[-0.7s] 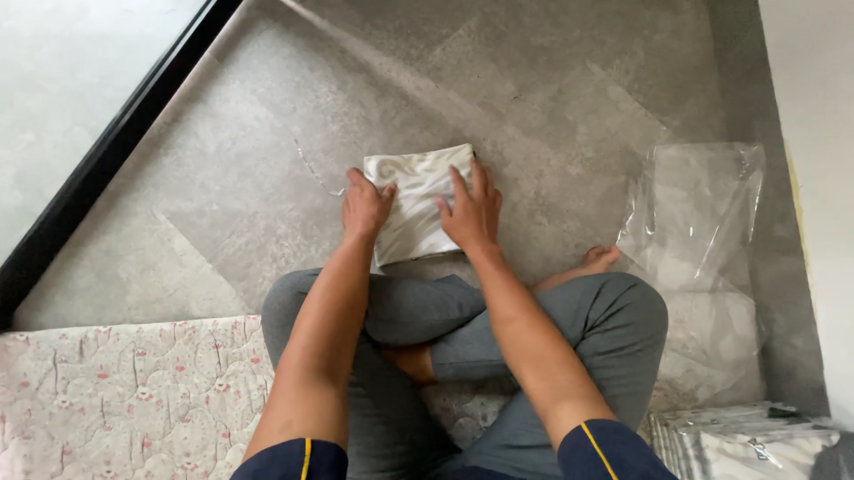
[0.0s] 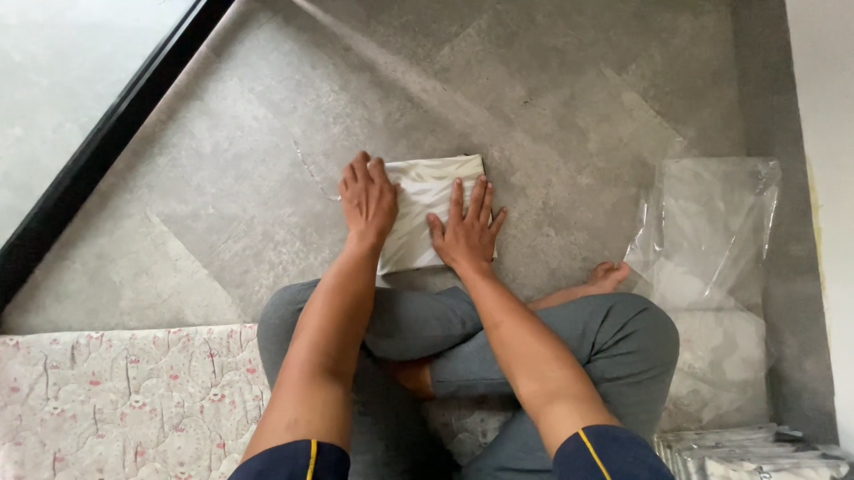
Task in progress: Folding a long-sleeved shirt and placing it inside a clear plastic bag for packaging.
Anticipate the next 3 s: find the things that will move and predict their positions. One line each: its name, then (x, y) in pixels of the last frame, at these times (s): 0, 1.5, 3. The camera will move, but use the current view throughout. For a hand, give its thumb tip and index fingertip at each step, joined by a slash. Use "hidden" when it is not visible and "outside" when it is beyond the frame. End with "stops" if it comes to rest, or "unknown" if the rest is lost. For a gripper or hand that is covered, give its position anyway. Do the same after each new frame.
folded white patterned shirt: (430, 213) (426, 200) (469, 189)
left hand: (397, 190)/(377, 165) (480, 207)/(460, 164) (435, 248)/(428, 203)
right hand: (432, 218)/(459, 182) (444, 214)/(467, 175) (515, 208)/(551, 194)

